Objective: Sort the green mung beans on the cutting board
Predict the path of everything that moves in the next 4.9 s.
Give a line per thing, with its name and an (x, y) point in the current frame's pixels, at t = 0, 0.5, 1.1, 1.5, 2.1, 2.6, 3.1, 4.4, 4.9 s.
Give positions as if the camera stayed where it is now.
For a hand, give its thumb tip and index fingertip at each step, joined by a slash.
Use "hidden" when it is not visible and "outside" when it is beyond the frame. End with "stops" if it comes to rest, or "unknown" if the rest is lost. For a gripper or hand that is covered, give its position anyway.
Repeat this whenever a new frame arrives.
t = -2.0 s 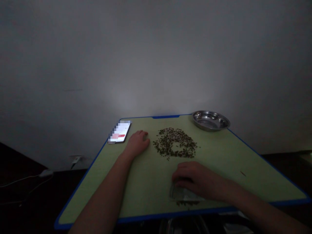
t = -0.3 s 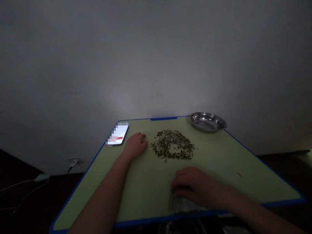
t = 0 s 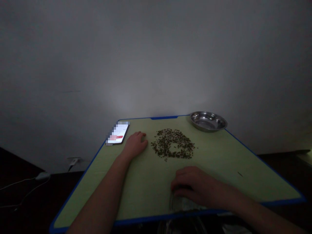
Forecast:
clear plastic scraper: (186, 201) (186, 202) (185, 203) (186, 201) (190, 139) (173, 126) (163, 136) (172, 121) hidden
right hand: (174, 194)/(172, 195) (176, 194)/(171, 195) (176, 195)/(171, 196) (178, 193)/(175, 195) (191, 131)/(192, 132) (174, 124)/(171, 124) (161, 131)/(158, 132) (170, 116)/(170, 114) unknown

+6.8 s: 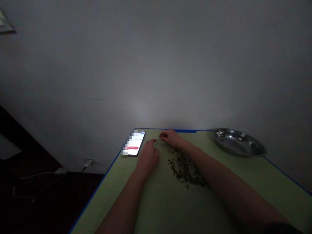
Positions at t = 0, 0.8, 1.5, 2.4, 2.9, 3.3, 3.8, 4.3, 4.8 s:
clear plastic scraper: (166, 144) (165, 147) (166, 147) (168, 148) (168, 148) (173, 149) (175, 151) (178, 149) (168, 144)
right hand: (161, 139)/(159, 138) (159, 142)/(157, 141) (163, 143)/(160, 142) (167, 144)/(165, 143) (168, 144)/(165, 143) (172, 143)/(170, 144) (174, 146)/(171, 146) (177, 144)/(173, 145) (167, 139)/(163, 138)

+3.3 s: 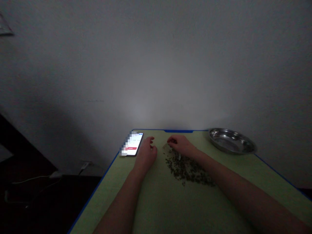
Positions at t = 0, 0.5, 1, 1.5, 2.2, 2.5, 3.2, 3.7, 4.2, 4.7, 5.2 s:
clear plastic scraper: (171, 149) (172, 151) (175, 149) (165, 144) (164, 145) (169, 146) (174, 149) (166, 145) (164, 148) (160, 153) (158, 155)
left hand: (153, 146)/(154, 138) (153, 147)/(154, 139) (154, 147)/(154, 139) (152, 146)/(152, 138) (151, 145)/(151, 137) (152, 145)/(152, 137) (152, 146)/(153, 138) (151, 146)/(151, 138) (150, 145)/(150, 137) (147, 142)/(147, 136) (146, 143)/(146, 136)
right hand: (169, 144)/(167, 144) (172, 146)/(168, 146) (174, 144)/(170, 145) (165, 140)/(161, 138) (162, 140)/(160, 140) (167, 141)/(165, 142) (173, 143)/(170, 145) (166, 140)/(162, 139) (163, 142)/(160, 141) (157, 149)/(153, 147) (154, 150)/(149, 149)

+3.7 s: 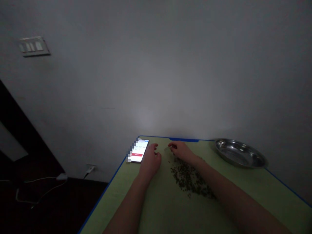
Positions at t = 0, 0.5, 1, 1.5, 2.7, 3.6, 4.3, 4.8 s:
clear plastic scraper: (172, 153) (169, 156) (166, 161) (163, 162) (166, 170) (166, 194) (174, 197) (173, 201)
small bunch of mung beans: hidden hidden hidden hidden hidden (171, 200) (173, 207) (174, 211)
right hand: (171, 148)/(167, 146) (168, 150)/(165, 149) (163, 156)/(158, 154) (159, 157)/(155, 156) (160, 164)/(155, 164) (161, 187)/(154, 191) (169, 189)/(163, 190) (169, 191)/(162, 193)

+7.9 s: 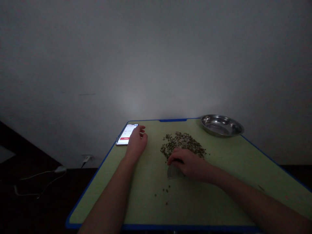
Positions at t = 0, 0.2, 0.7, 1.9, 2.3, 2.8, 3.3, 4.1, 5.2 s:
clear plastic scraper: (176, 170) (173, 170) (160, 202) (191, 175) (185, 170) (187, 189) (191, 205) (196, 212) (212, 196)
small bunch of mung beans: (165, 192) (165, 192) (165, 192) (165, 192) (165, 192) (189, 200) (194, 216) hidden hidden
left hand: (144, 134)/(145, 128) (144, 134)/(145, 128) (144, 134)/(145, 128) (145, 134)/(146, 129) (146, 134)/(147, 129) (147, 134)/(148, 129) (147, 135)/(149, 130) (148, 135)/(148, 130) (152, 139)/(154, 139)
right hand: (173, 163)/(168, 167) (171, 163)/(164, 165) (161, 200)/(150, 210) (188, 173)/(181, 175) (184, 167)/(176, 165) (186, 185)/(177, 183) (188, 200)/(179, 198) (191, 202)/(183, 204) (214, 191)/(207, 184)

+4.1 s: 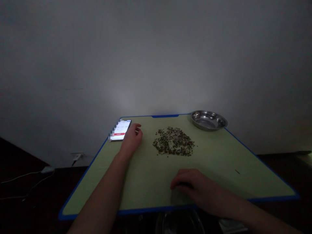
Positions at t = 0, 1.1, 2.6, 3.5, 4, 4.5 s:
clear plastic scraper: (183, 196) (197, 182) (197, 139) (165, 136) (143, 129) (149, 134)
left hand: (140, 131)/(141, 126) (145, 134)/(147, 134) (147, 136)/(149, 137) (155, 136)/(155, 138) (140, 132)/(141, 130) (144, 134)/(144, 132)
right hand: (179, 188)/(172, 191) (200, 177)/(194, 172) (201, 138)/(199, 134) (176, 133)/(173, 128) (185, 127)/(181, 126) (186, 127)/(181, 126)

